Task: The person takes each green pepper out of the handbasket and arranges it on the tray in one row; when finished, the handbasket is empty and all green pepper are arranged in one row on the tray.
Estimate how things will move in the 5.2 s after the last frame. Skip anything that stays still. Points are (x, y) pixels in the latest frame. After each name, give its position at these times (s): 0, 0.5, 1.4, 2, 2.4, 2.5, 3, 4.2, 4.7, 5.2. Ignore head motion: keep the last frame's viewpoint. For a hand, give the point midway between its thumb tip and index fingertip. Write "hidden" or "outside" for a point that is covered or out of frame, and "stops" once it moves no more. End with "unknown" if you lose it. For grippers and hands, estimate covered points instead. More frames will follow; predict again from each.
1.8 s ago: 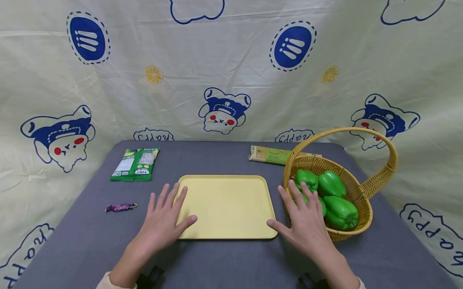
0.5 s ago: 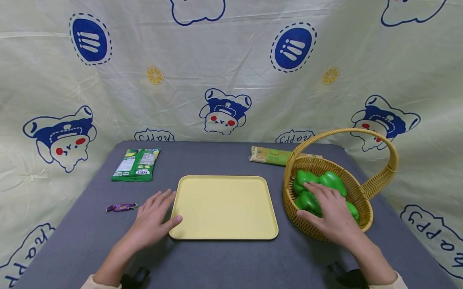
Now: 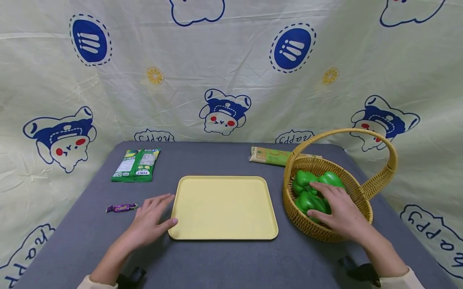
left hand: (186, 206) (183, 208) (183, 213) (185, 217) stops

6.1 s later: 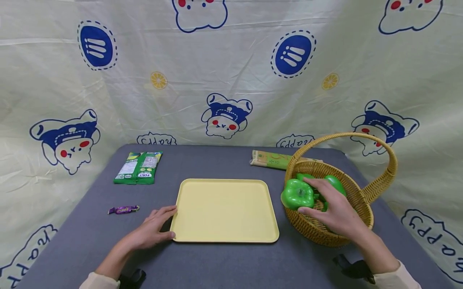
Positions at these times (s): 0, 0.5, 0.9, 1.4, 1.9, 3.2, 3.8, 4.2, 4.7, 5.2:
green bell pepper: (297, 195) (276, 197) (260, 199) (244, 202) (230, 207) (203, 213) (193, 212) (189, 212) (185, 212) (181, 213)
right hand: (307, 193) (287, 195) (270, 196) (254, 199) (240, 203) (213, 208) (203, 207) (200, 207) (196, 206) (192, 206)

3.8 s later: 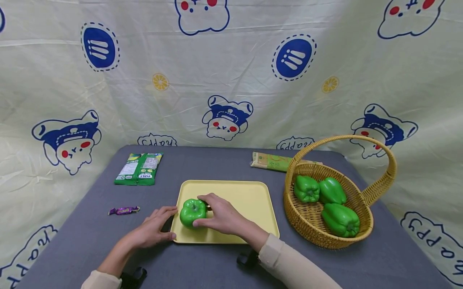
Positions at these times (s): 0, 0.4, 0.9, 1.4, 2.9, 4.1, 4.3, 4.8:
green bell pepper: (193, 214) (190, 214) (185, 213) stops
right hand: (204, 209) (201, 208) (197, 207) (193, 207) (240, 195) (313, 194) (319, 197) (329, 202)

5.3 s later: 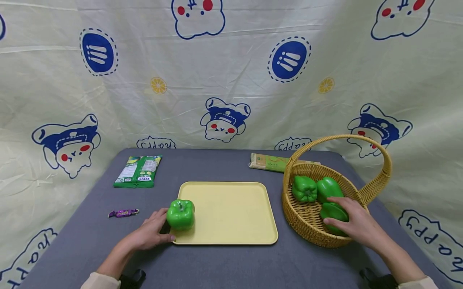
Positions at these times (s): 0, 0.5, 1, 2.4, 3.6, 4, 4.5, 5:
green bell pepper: (337, 219) (336, 219) (335, 219) (326, 219) (325, 217) (325, 214) (324, 206) (318, 201)
right hand: (331, 207) (334, 212) (332, 213) (329, 213) (325, 213) (327, 209) (330, 201) (325, 197)

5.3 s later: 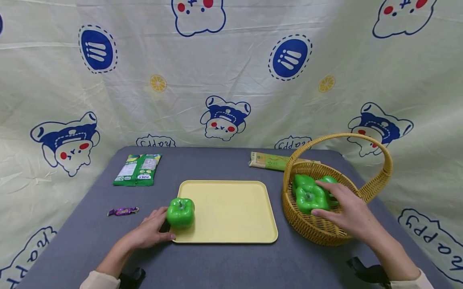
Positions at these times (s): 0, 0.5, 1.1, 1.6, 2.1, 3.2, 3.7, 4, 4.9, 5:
green bell pepper: (312, 199) (296, 197) (272, 199) (254, 198) (240, 201) (218, 213) (214, 212) (211, 212) stops
right hand: (319, 196) (305, 196) (282, 198) (264, 196) (250, 198) (229, 208) (225, 206) (223, 206) stops

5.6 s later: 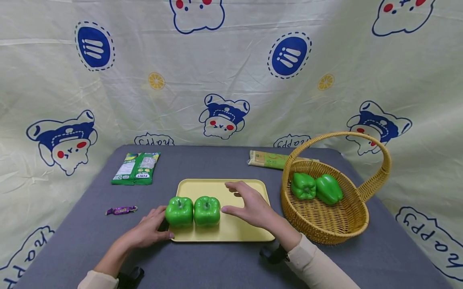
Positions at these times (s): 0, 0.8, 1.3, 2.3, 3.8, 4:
right hand: (232, 195) (263, 183) (284, 179) (311, 168) (305, 177) (305, 179)

